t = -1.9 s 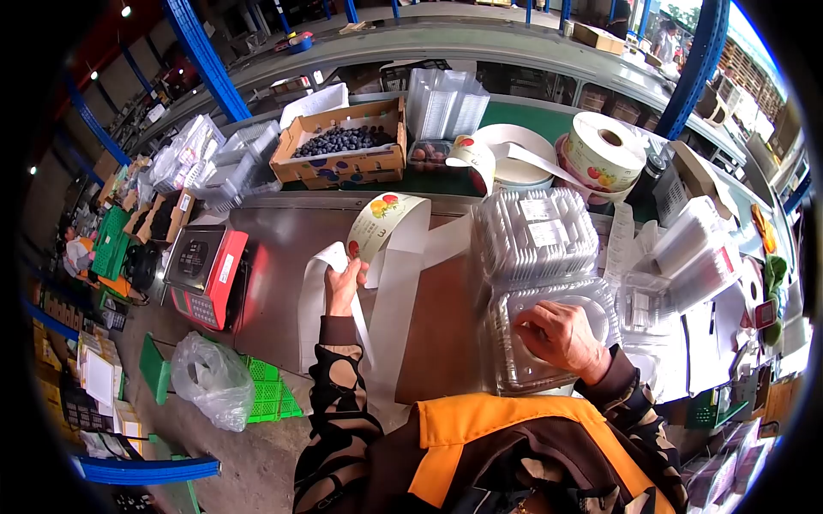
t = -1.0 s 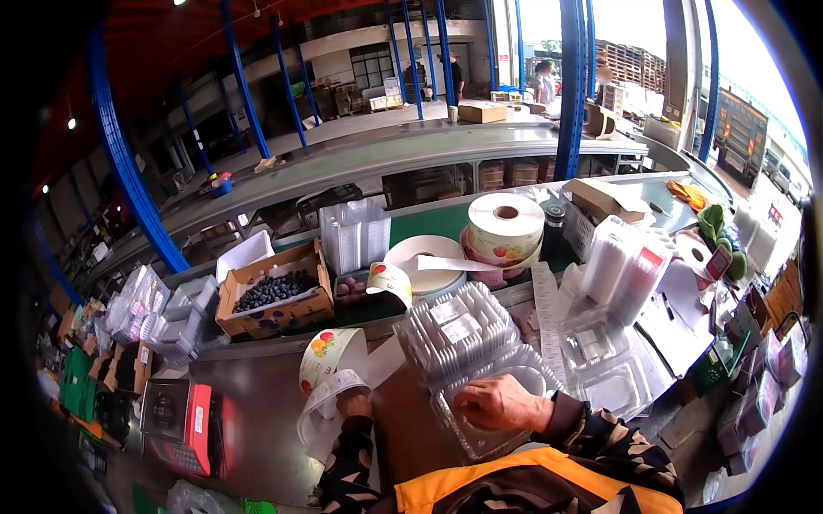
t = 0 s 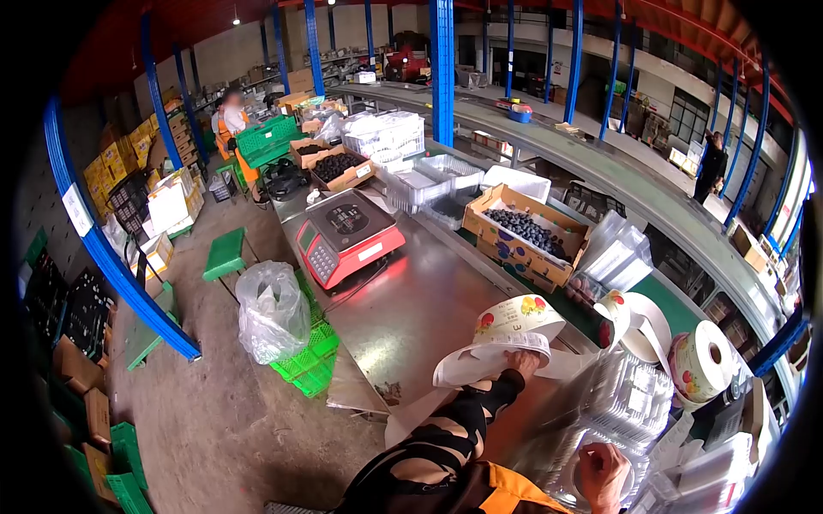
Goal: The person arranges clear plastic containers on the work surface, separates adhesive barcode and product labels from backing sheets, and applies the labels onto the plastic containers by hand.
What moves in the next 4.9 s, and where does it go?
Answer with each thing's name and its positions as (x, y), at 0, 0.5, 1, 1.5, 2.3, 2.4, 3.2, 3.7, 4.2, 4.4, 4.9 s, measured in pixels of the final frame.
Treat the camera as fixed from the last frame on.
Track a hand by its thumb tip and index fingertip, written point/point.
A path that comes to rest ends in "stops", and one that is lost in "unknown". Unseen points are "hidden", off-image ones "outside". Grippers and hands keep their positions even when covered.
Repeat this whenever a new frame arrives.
white barcode label strip: (504, 347) (493, 334) (504, 260) (487, 250) (517, 341) (520, 345) (530, 353) (495, 338) (488, 326) (519, 364) (556, 453)
long product label backing strip: (521, 321) (523, 316) (496, 340) (521, 342) (532, 371) (532, 377) (542, 352) (506, 335) (492, 372) (517, 354) (517, 354)
tomato product label: hidden hidden (492, 385) (532, 392) (580, 409) (579, 416) (592, 399) (675, 424) (647, 464) (634, 470) (653, 474)
tomato product label: hidden hidden (537, 304) (544, 293) hidden hidden hidden (523, 347) hidden hidden hidden
left hand: (529, 367)/(527, 365) (526, 353)/(526, 343) (529, 281)/(533, 267) (516, 253)/(515, 246) (540, 358)/(543, 341) (541, 363)/(544, 349) (546, 373)/(545, 359) (502, 360)/(504, 352) (499, 343)/(499, 340) (535, 382)/(538, 379) (560, 485)/(567, 484)
right hand: (590, 454)/(589, 450) (589, 456)/(586, 452) (584, 452)/(589, 448) (534, 375)/(532, 369) (556, 395)/(575, 364) (550, 401)/(564, 373) (563, 413)/(567, 403) (637, 425)/(646, 422) (658, 465)/(662, 464) (645, 474)/(649, 473) (632, 483)/(648, 478)

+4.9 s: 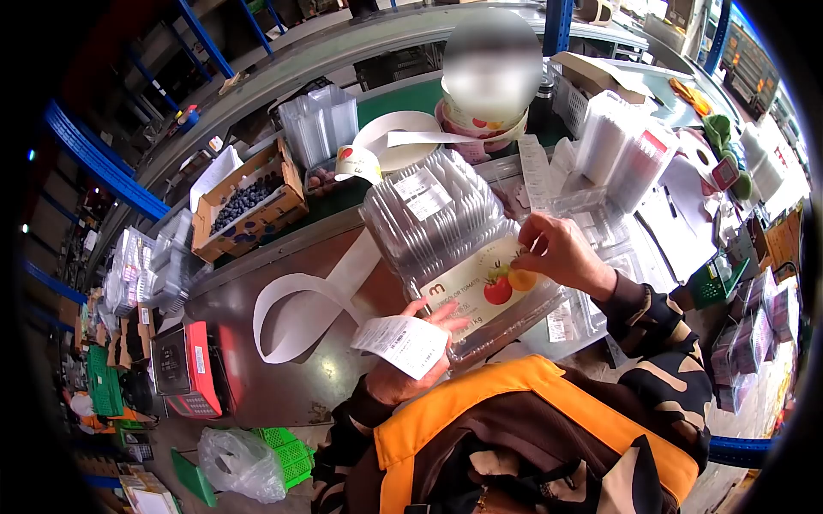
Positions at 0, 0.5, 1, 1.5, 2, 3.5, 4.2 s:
white barcode label strip: (401, 343) (392, 362) (417, 337) (361, 358) (352, 367) (397, 349) (318, 317)
tomato product label: (482, 285) (490, 291) (490, 291) (490, 291) (480, 266) hidden hidden
clear plastic clamshell container: (463, 254) (463, 254) (463, 254) (463, 254) (450, 243) (606, 258) (603, 246)
left hand: (447, 353)/(450, 346) (438, 346)/(443, 344) (454, 341)/(466, 327) (401, 353)/(394, 349) (391, 351)/(382, 349) (426, 324)/(426, 331) (276, 295)/(321, 225)
right hand: (519, 265)/(529, 243) (472, 360)/(447, 302) (522, 310)/(512, 258) (524, 337)/(483, 313) (499, 300)/(465, 283) (656, 290)/(663, 287) (393, 291)/(396, 278)

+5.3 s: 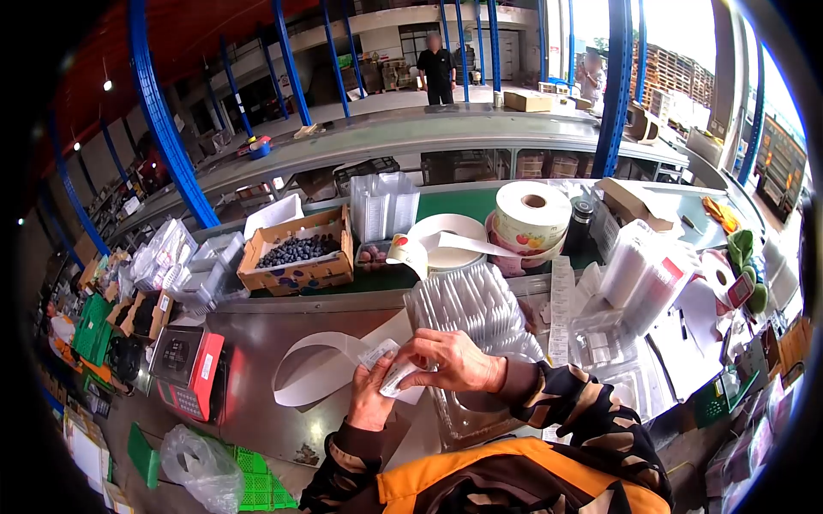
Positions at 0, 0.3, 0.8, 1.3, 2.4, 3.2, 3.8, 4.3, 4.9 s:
white barcode label strip: (390, 368) (387, 364) (355, 367) (366, 364) (405, 382) (157, 402) (323, 364) (307, 343) (344, 398)
long product label backing strip: (324, 360) (324, 360) (324, 360) (324, 360) (324, 360) (324, 360) (324, 360) (312, 344) (325, 351)
small white barcode sticker: (401, 375) (400, 374) (473, 253) (451, 286) stops
small white printed sticker: hidden hidden hidden hidden (401, 362) (467, 291) (460, 304) stops
left hand: (386, 355)/(391, 349) (395, 361)/(398, 351) (343, 361)/(339, 353) (357, 359)/(355, 342) (373, 371)/(383, 362) (156, 377)/(144, 364) (349, 330)/(342, 342) (320, 334)/(317, 327) (341, 368)/(350, 357)
right hand: (410, 384)/(405, 367) (414, 381)/(409, 372) (476, 248)/(482, 247) (450, 276)/(460, 260) (419, 380)/(414, 372) (468, 294)/(480, 278) (427, 359)/(427, 350) (425, 358)/(426, 348) (380, 383)/(360, 368)

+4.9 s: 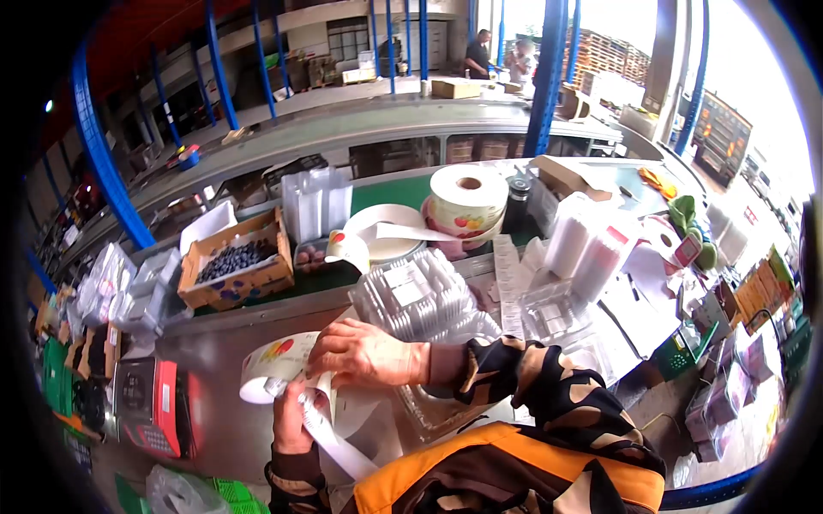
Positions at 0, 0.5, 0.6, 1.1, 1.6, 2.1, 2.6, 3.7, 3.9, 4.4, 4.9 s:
white barcode label strip: (309, 409) (298, 398) (277, 387) (236, 399) (389, 407) (376, 417) (348, 390) (375, 400) (376, 401) (360, 376) (346, 372)
long product label backing strip: (283, 362) (311, 372) stops
tomato product label: (285, 353) (315, 365) (321, 370) (458, 360) (458, 360) (467, 359) (467, 359) (584, 269) (596, 258) hidden hidden
clear plastic clamshell container: (431, 328) (431, 328) (431, 328) (431, 328) (431, 328) (431, 328) (431, 328) (449, 310) (550, 242) (568, 344) (540, 323)
small white barcode sticker: (399, 276) (399, 276) (399, 276) (399, 276) (399, 276) (399, 276) (399, 276) (406, 265) (511, 211) hidden hidden
small white printed sticker: (409, 293) (409, 293) (409, 293) (409, 293) (409, 293) (409, 293) (409, 293) (416, 280) (529, 220) hidden hidden
left hand: (299, 377)/(306, 364) (302, 378)/(301, 366) (291, 377)/(288, 367) (260, 391)/(255, 389) (416, 412)/(418, 404) (411, 412)/(403, 412) (379, 384)/(370, 378) (402, 386)/(405, 386) (403, 383)/(402, 386) (334, 352)/(359, 325) (325, 351)/(348, 331)
right hand: (342, 386)/(319, 375) (368, 388)/(356, 382) (389, 362)/(383, 357) (491, 331)/(494, 320) (483, 346)/(488, 325) (448, 424)/(424, 381) (478, 416)/(452, 392) (465, 295)/(461, 283) (627, 263)/(623, 257) (621, 353)/(639, 351) (378, 398)/(376, 369)

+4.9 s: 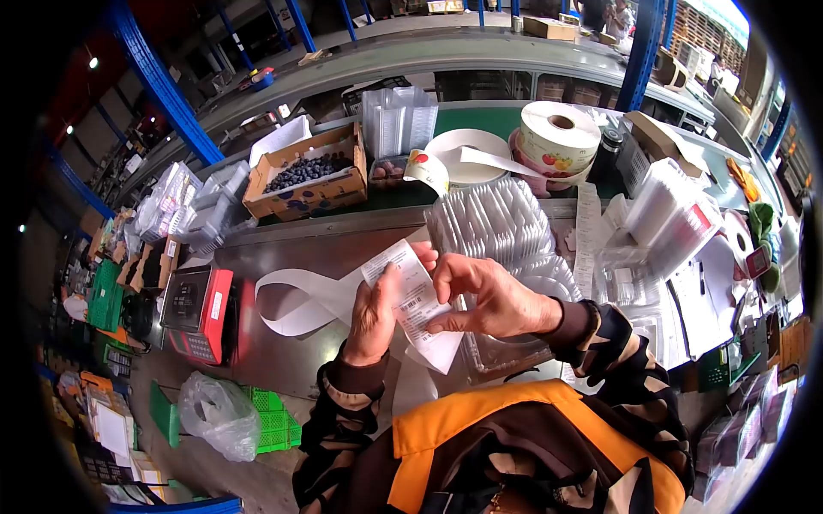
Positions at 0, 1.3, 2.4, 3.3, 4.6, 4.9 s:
white barcode label strip: (409, 293) (403, 267) (422, 282) (236, 348) (294, 286) (322, 296)
long product label backing strip: (315, 298) (315, 298) (315, 298) (315, 298) (327, 257) (354, 273)
tomato product label: hidden hidden hidden hidden (368, 286) (389, 292)
small white barcode sticker: (422, 315) (472, 202) (483, 204) stops
small white printed sticker: hidden hidden (440, 281) (492, 225) stops
left hand: (391, 266)/(419, 249) (402, 266)/(398, 248) (406, 280)/(410, 264) (254, 330)/(249, 324) (341, 298)/(334, 263) (348, 274)/(348, 258)
right hand: (438, 328)/(443, 295) (473, 209)/(480, 201) (462, 287)/(458, 282) (507, 231)/(515, 223) (368, 289)/(386, 269) (399, 291)/(373, 253)

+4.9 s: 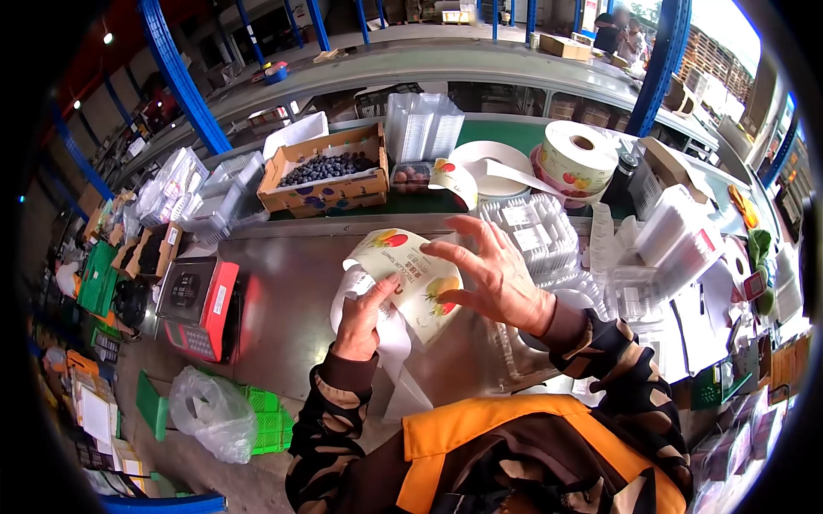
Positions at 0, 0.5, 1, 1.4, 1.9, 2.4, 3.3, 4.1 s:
white barcode label strip: (360, 298) (383, 295) (372, 286) (264, 307) (457, 381) (468, 371) (442, 349) (436, 358)
long product label backing strip: (405, 276) (437, 275) (446, 281) (415, 274) stops
tomato product label: (431, 298) (436, 298) (460, 305) (570, 306) (559, 319) (559, 317) (559, 317) (560, 292)
left hand: (392, 277)/(388, 260) (419, 293)/(418, 271) (409, 283)/(402, 269) (294, 294)/(291, 299) (508, 359)/(510, 352) (507, 362)/(501, 359) (476, 338)/(465, 332) (471, 341)/(462, 338)
right hand: (450, 297)/(432, 257) (465, 312)/(454, 294) (509, 321)/(498, 309) (614, 288)/(613, 285) (585, 312)/(594, 300) (536, 376)/(533, 329) (566, 366)/(551, 349) (568, 337)/(556, 312)

